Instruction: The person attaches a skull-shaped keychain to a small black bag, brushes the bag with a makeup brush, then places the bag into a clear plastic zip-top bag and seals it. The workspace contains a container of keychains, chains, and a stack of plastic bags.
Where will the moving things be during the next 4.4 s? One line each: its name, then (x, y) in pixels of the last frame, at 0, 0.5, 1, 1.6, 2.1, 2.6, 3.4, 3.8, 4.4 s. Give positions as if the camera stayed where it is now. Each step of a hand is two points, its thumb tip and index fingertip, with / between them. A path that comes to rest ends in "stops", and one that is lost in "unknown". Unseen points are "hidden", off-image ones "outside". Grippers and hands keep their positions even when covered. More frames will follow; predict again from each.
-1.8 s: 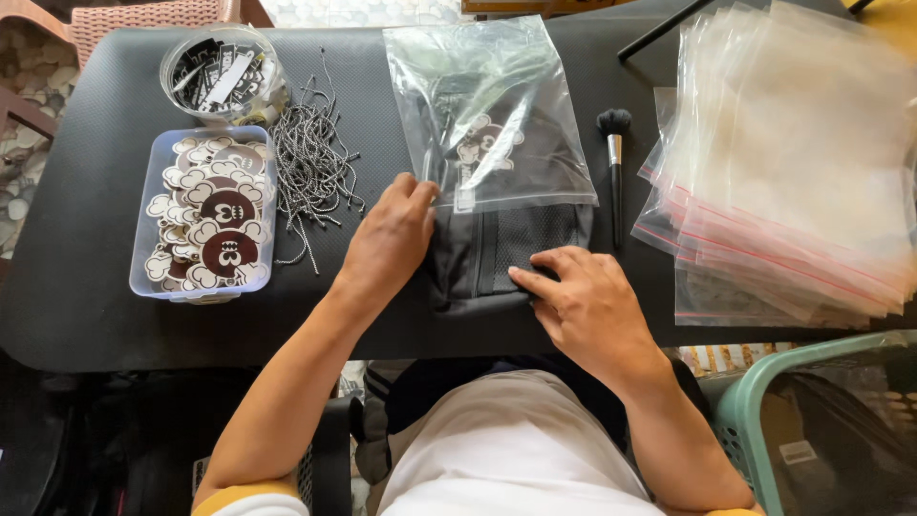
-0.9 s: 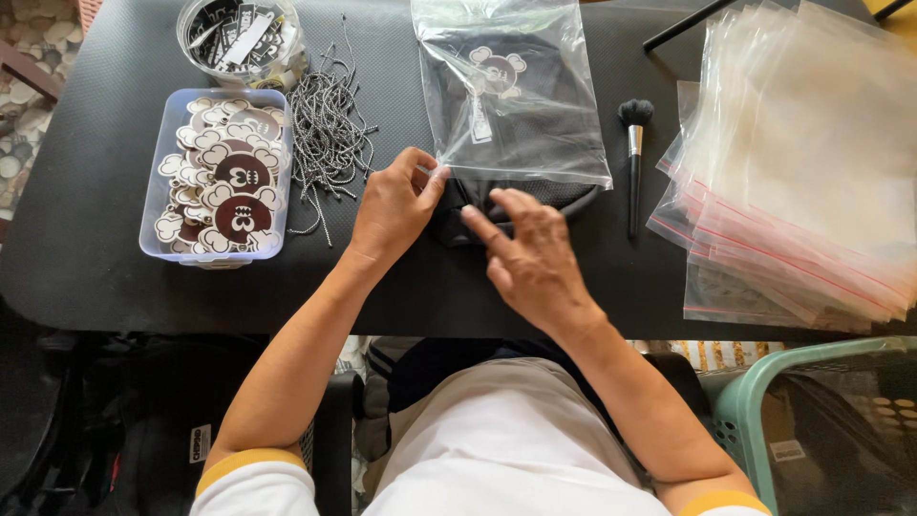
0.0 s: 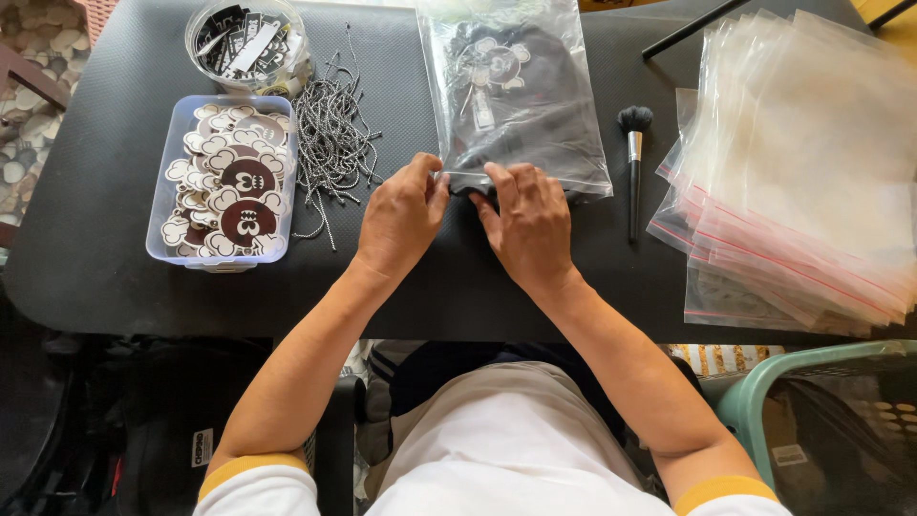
small black bag with skull keychain: (516, 112) (510, 98) (510, 86) (509, 86) (511, 90) (514, 97) (525, 103) stops
clear plastic zip-top bag: (513, 95) (511, 96) (512, 93) (512, 96) (511, 100) (515, 104) (525, 108) stops
left hand: (444, 181)/(438, 172) (441, 181)/(444, 162) (456, 188)/(457, 185) (458, 182)/(466, 177) (481, 190)/(487, 181) (484, 191)/(487, 193) (531, 213)/(546, 208) stops
right hand: (474, 194)/(489, 168) (488, 199)/(513, 153) (498, 189)/(505, 175) (544, 178)/(549, 170) (579, 194)/(582, 181) (600, 214)/(591, 208) (627, 203)/(638, 187) (616, 205)/(621, 194) (610, 225)/(600, 210)

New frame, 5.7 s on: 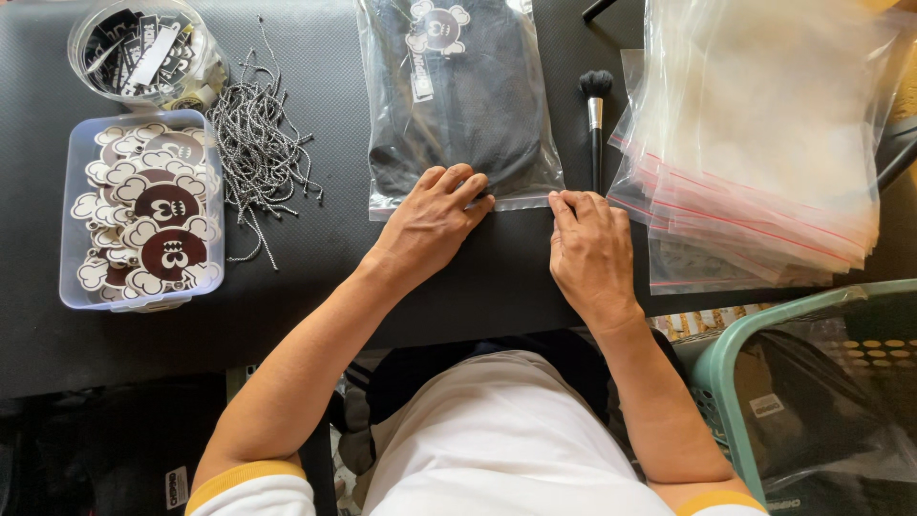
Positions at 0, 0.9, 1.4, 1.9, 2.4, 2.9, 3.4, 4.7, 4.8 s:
left hand: (479, 207)/(494, 199) (476, 212)/(490, 201) (476, 208)/(491, 199) (466, 205)/(477, 198) (434, 212)/(435, 215) (423, 203)/(429, 210) (425, 221)/(423, 218) (377, 222)/(384, 215) (377, 223)/(383, 216)
right hand: (559, 218)/(551, 197) (549, 224)/(533, 199) (535, 224)/(520, 201) (521, 226)/(507, 204) (518, 228)/(499, 202) (508, 229)/(490, 202) (499, 232)/(481, 206) stops

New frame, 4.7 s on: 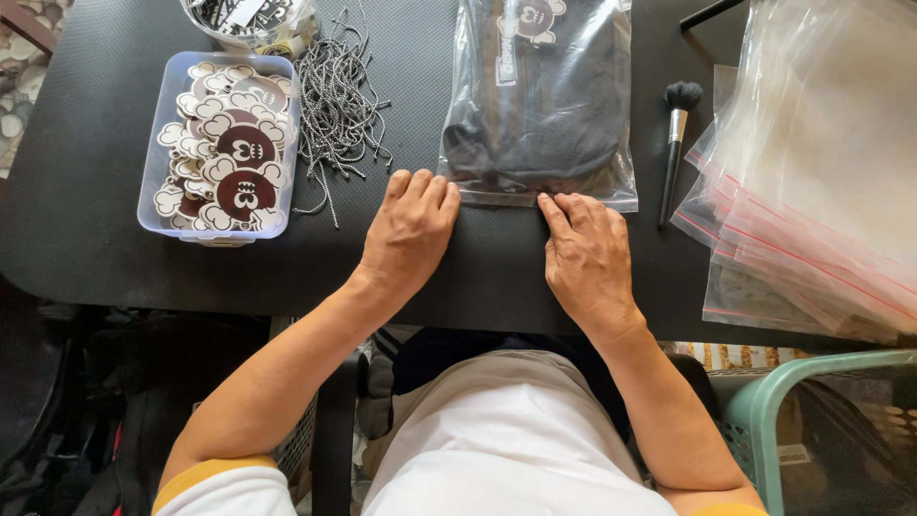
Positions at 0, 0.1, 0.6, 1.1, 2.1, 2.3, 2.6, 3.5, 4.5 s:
small black bag with skull keychain: (539, 82) (538, 83) (538, 84) (538, 82) (548, 92) (549, 112) (578, 126) (531, 182) (502, 225)
clear plastic zip-top bag: (540, 87) (540, 88) (539, 89) (540, 87) (550, 97) (552, 113) (584, 126) (540, 167) (501, 228)
left hand: (443, 198)/(451, 193) (443, 198)/(451, 193) (439, 209)/(452, 186) (440, 205)/(453, 191) (470, 186)/(463, 146) (508, 224)/(501, 176) (522, 228)/(524, 193) (505, 84)/(480, 105) (530, 75)/(515, 77)
right hand: (555, 228)/(543, 199) (554, 229)/(543, 199) (554, 230)/(541, 199) (556, 228)/(542, 199) (539, 231)/(508, 230) (572, 199)/(549, 193) (625, 192)/(623, 191) (656, 119)/(698, 117) (578, 88)/(584, 52)

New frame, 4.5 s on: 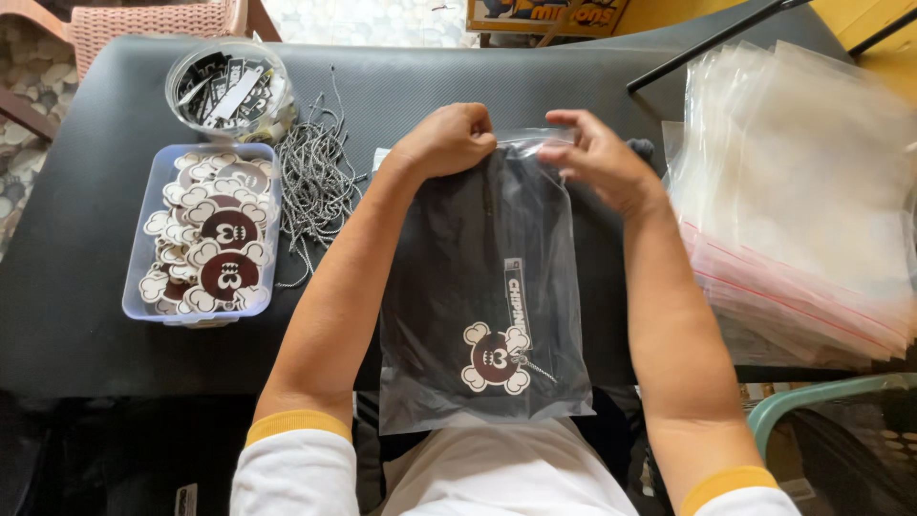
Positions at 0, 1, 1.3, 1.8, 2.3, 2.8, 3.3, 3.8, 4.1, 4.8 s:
left hand: (496, 141)/(483, 142) (502, 145)/(494, 150) (518, 141)/(507, 146) (508, 143)/(501, 146) (508, 144)/(502, 145) (511, 142)/(512, 141) stops
right hand: (539, 152)/(543, 118) (530, 159)/(540, 121) (533, 151)/(543, 124) (554, 135)/(550, 138) (556, 132)/(552, 138) (560, 126)/(556, 126) (549, 136)/(555, 118) stops

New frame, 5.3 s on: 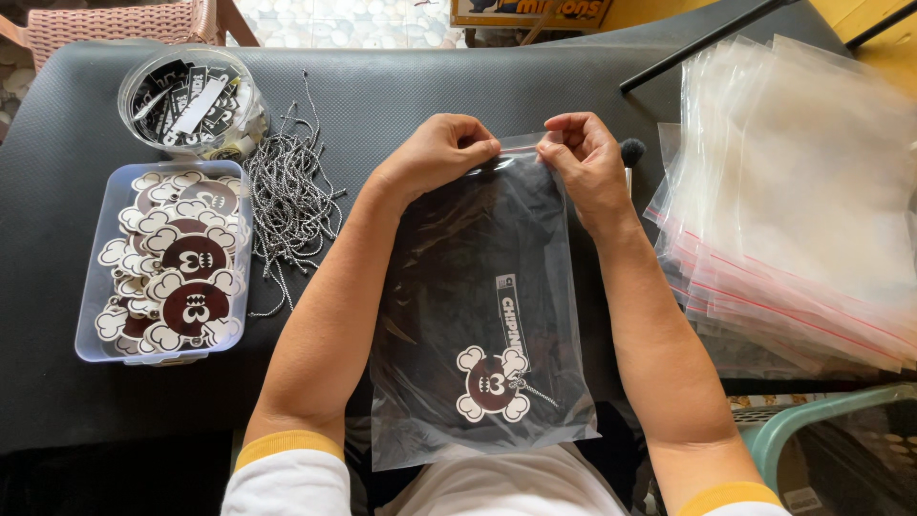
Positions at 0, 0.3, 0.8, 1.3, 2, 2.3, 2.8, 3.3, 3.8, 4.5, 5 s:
right hand: (540, 141)/(550, 123) (539, 142)/(550, 124) (540, 142)/(550, 125) (536, 146)/(544, 122) (552, 138)/(551, 122) (553, 140)/(567, 116) (541, 149)/(552, 116) (525, 152)/(526, 146) (520, 152)/(520, 152) (522, 153)/(522, 154) (528, 148)/(530, 154)

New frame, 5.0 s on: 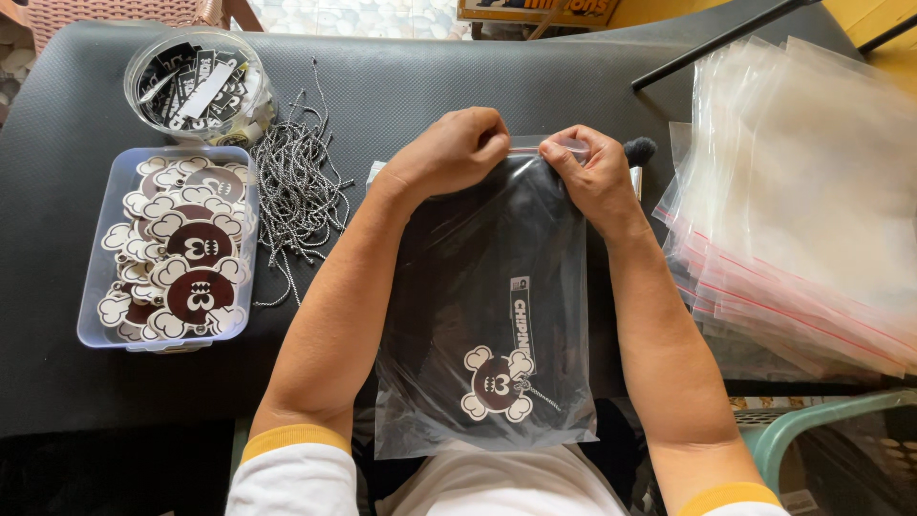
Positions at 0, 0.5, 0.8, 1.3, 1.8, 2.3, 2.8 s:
left hand: (506, 139)/(498, 153) (501, 148)/(496, 151) (501, 151)/(496, 153) (508, 148)/(497, 153) (514, 153)/(505, 154) (519, 156)/(514, 154) (526, 157)/(520, 153)

